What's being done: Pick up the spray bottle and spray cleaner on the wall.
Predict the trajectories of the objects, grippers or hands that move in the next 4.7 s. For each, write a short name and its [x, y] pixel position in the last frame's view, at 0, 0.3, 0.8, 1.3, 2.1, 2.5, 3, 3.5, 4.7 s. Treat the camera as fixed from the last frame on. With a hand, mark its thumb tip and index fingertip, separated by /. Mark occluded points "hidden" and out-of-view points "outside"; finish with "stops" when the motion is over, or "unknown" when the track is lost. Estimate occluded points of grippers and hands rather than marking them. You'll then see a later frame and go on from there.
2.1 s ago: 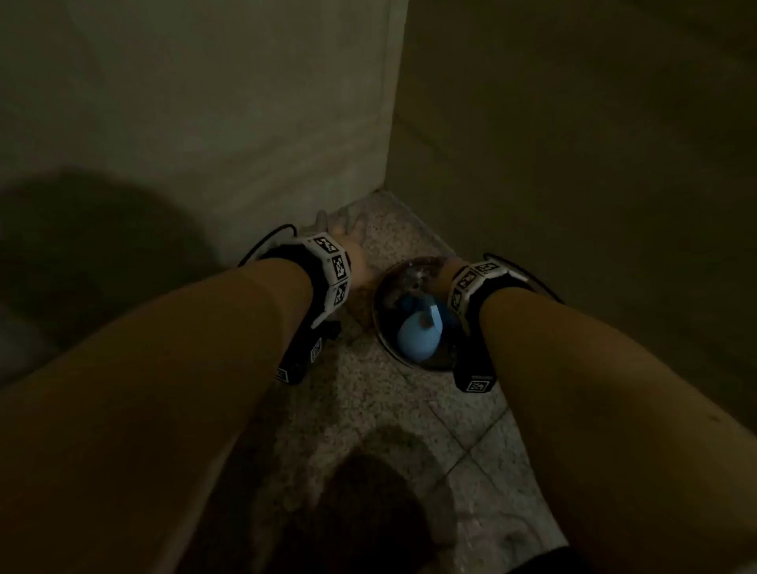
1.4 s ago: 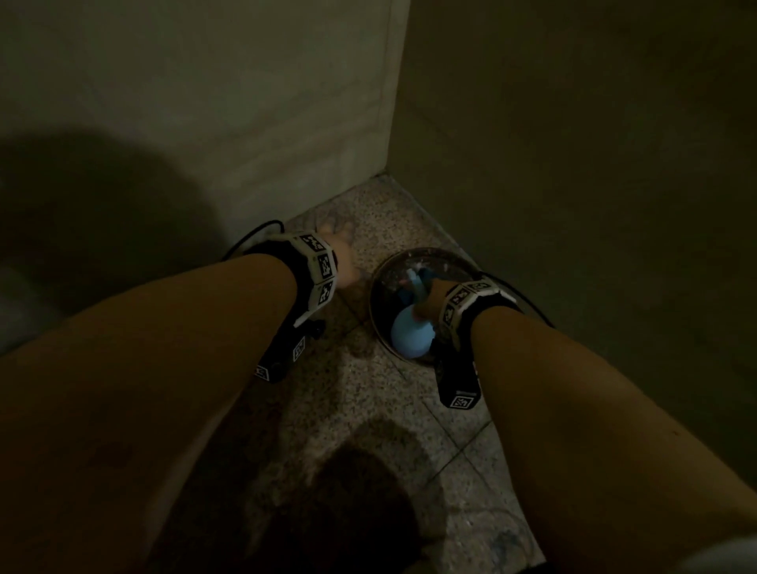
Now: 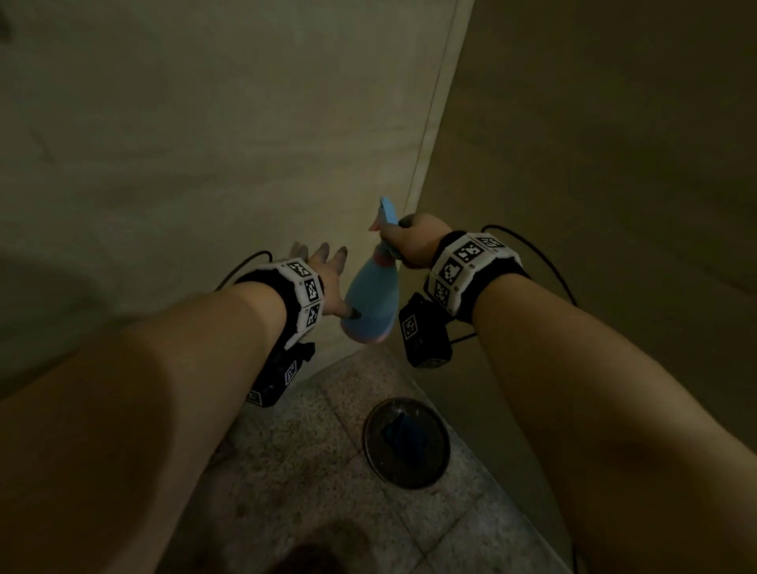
blue spray bottle with pink trigger: [374, 290] [352, 172] outside hidden hidden hidden hidden hidden hidden
left hand: [359, 312]/[342, 244] [342, 218]/[309, 130] outside unknown
right hand: [378, 226]/[390, 253] [351, 30]/[380, 93] unknown

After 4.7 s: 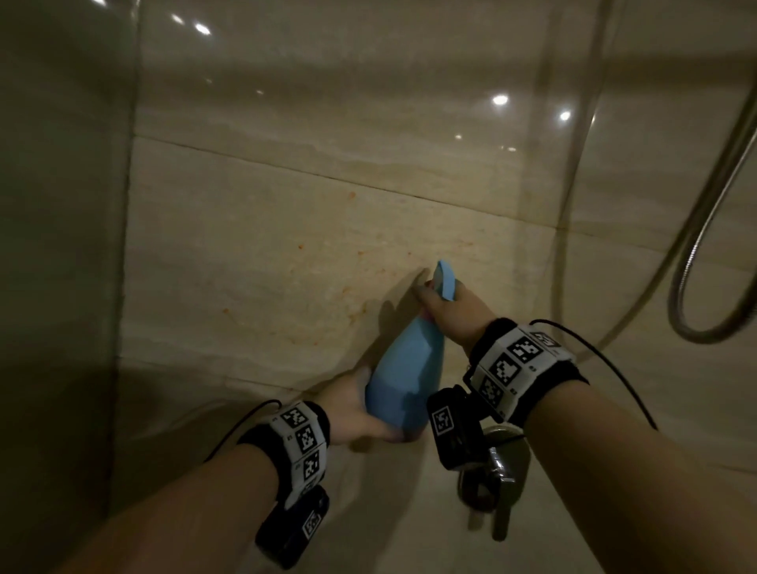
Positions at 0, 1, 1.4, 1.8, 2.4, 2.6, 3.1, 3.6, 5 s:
blue spray bottle with pink trigger: [410, 363] [411, 403] [379, 403] [344, 400] [271, 403] [248, 409] [222, 448] [263, 493] [401, 509]
left hand: [413, 441]/[390, 375] [418, 485]/[392, 420] [389, 485]/[362, 411] [352, 492]/[328, 400] [277, 485]/[265, 423] [249, 487]/[245, 425] [223, 534]/[224, 464] outside/[254, 506] outside/[378, 523]
right hand: [412, 281]/[422, 290] [403, 321]/[416, 342] [370, 321]/[385, 340] [332, 316]/[348, 341] [259, 318]/[279, 341] [237, 328]/[256, 345] [209, 376]/[227, 386] [257, 413]/[273, 430] [401, 417]/[418, 434]

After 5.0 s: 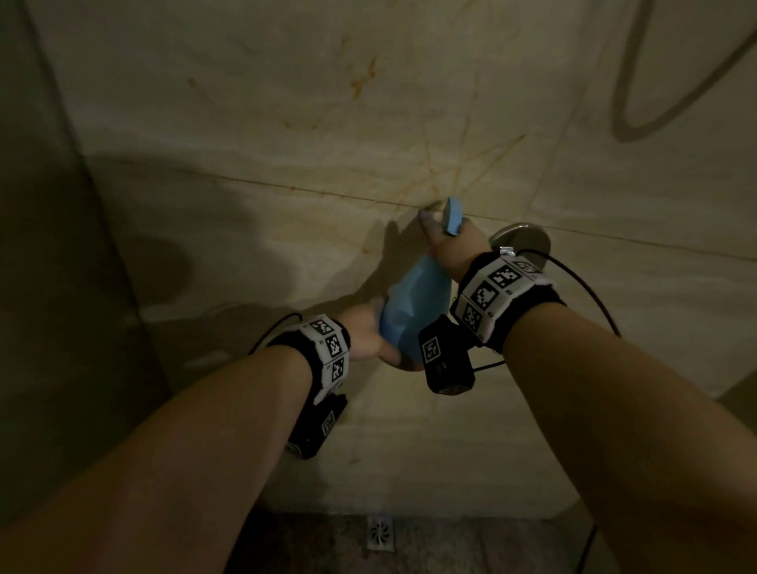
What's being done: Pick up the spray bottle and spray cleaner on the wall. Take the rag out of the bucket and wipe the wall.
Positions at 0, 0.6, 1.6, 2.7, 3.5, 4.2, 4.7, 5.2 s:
blue spray bottle with pink trigger: [419, 297] [435, 316] [535, 412] outside outside outside stops
left hand: [406, 363]/[395, 312] [433, 380]/[409, 326] [477, 430]/[445, 379] [490, 553]/[478, 515] outside/[453, 552] outside/[462, 565] unknown
right hand: [420, 209]/[436, 231] [437, 234]/[469, 252] [558, 362]/[563, 351] [535, 558]/[545, 554] outside outside outside outside

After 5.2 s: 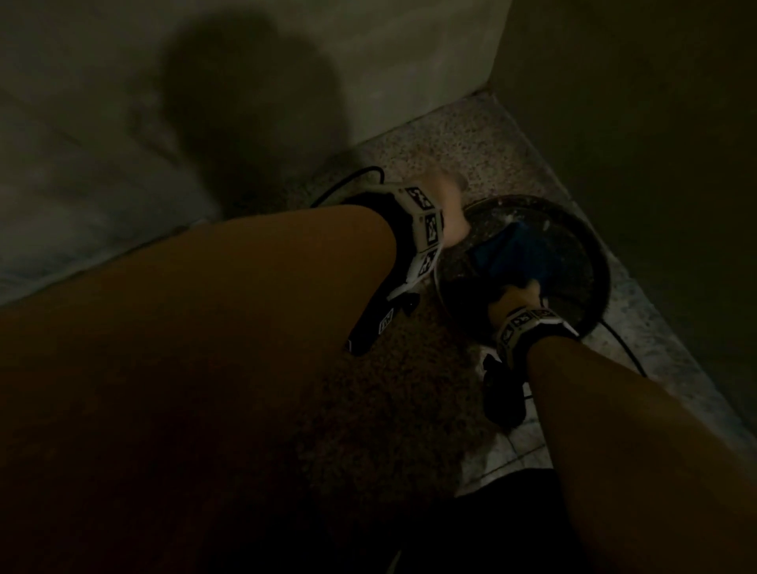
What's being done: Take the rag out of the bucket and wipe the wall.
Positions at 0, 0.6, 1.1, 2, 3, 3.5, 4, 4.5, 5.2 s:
dark teal rag: [516, 257] [508, 259] [535, 164] outside hidden hidden hidden hidden hidden
left hand: [451, 215]/[441, 183] [477, 222]/[470, 185] [445, 173]/[462, 105] outside unknown
right hand: [498, 308]/[509, 295] [532, 272]/[528, 265] [586, 155]/[577, 140] outside unknown

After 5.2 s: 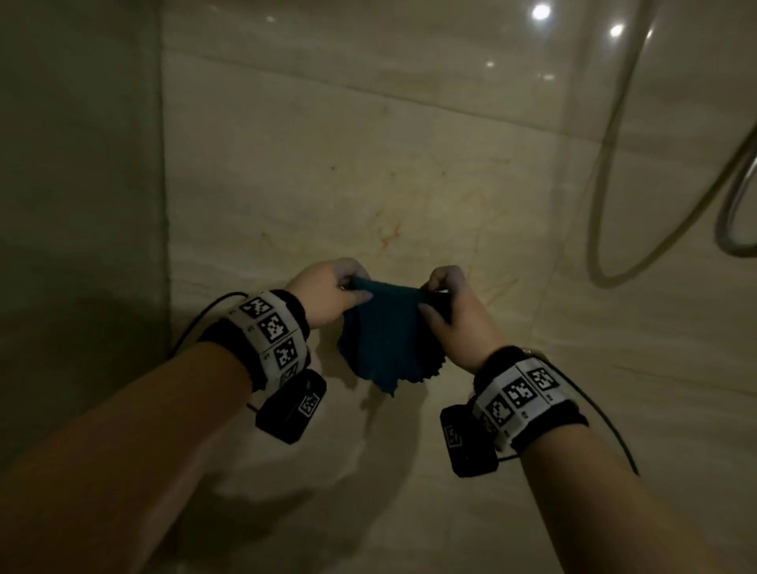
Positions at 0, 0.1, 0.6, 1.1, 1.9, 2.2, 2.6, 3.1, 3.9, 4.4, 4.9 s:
dark teal rag: [392, 334] [383, 307] [375, 166] [378, 170] [366, 165] [378, 137] [374, 180] [419, 136] [357, 189] [365, 149] [380, 215]
left hand: [369, 292]/[370, 289] [361, 266]/[359, 261] [308, 154]/[287, 82] [329, 198]/[306, 98] [330, 213]/[306, 95] [329, 214]/[307, 96] [328, 213]/[306, 96] [329, 214]/[303, 96] [324, 216]/[305, 95] [320, 220]/[307, 98] [321, 221]/[307, 99]
right hand: [422, 306]/[425, 291] [415, 282]/[405, 282] [399, 146]/[400, 121] [373, 197]/[380, 161] [350, 186]/[369, 142] [367, 158]/[382, 109] [359, 198]/[379, 154] [399, 159]/[424, 114] [334, 219]/[329, 171] [340, 171]/[345, 132] [356, 232]/[365, 191]

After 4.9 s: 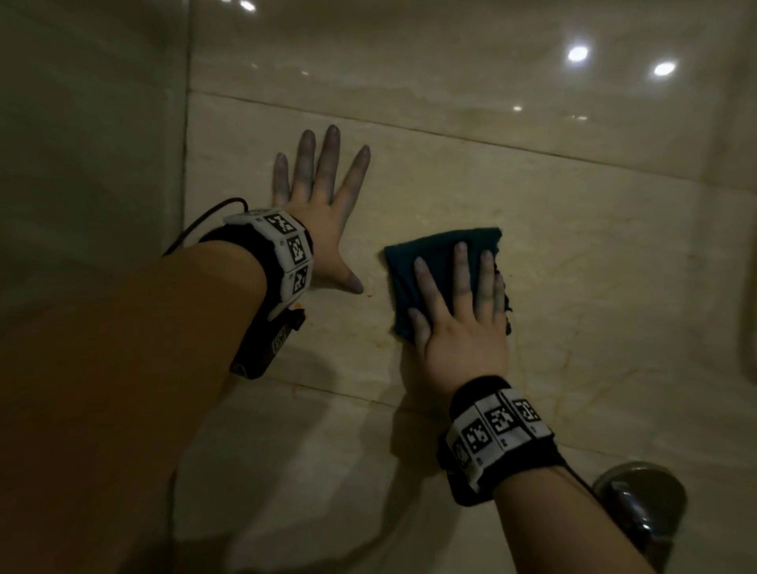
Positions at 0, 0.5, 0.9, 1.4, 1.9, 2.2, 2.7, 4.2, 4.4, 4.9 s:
dark teal rag: [446, 284] [470, 221] [506, 273] [563, 300] [597, 223] [577, 275] [565, 202] [427, 265] [392, 279] [346, 286]
left hand: [370, 291]/[359, 144] [373, 284]/[362, 145] [431, 271]/[437, 163] [476, 285]/[465, 179] [477, 284]/[464, 179] [479, 284]/[465, 180] [419, 253]/[412, 148] [300, 285]/[335, 164] [281, 289]/[330, 171] [265, 297]/[311, 182]
right hand: [415, 305]/[427, 254] [430, 244]/[449, 188] [477, 296]/[487, 242] [521, 317]/[545, 265] [555, 243]/[583, 187] [537, 293]/[563, 239] [520, 220]/[546, 162] [394, 287]/[400, 232] [372, 314]/[359, 254] [319, 330]/[305, 264]

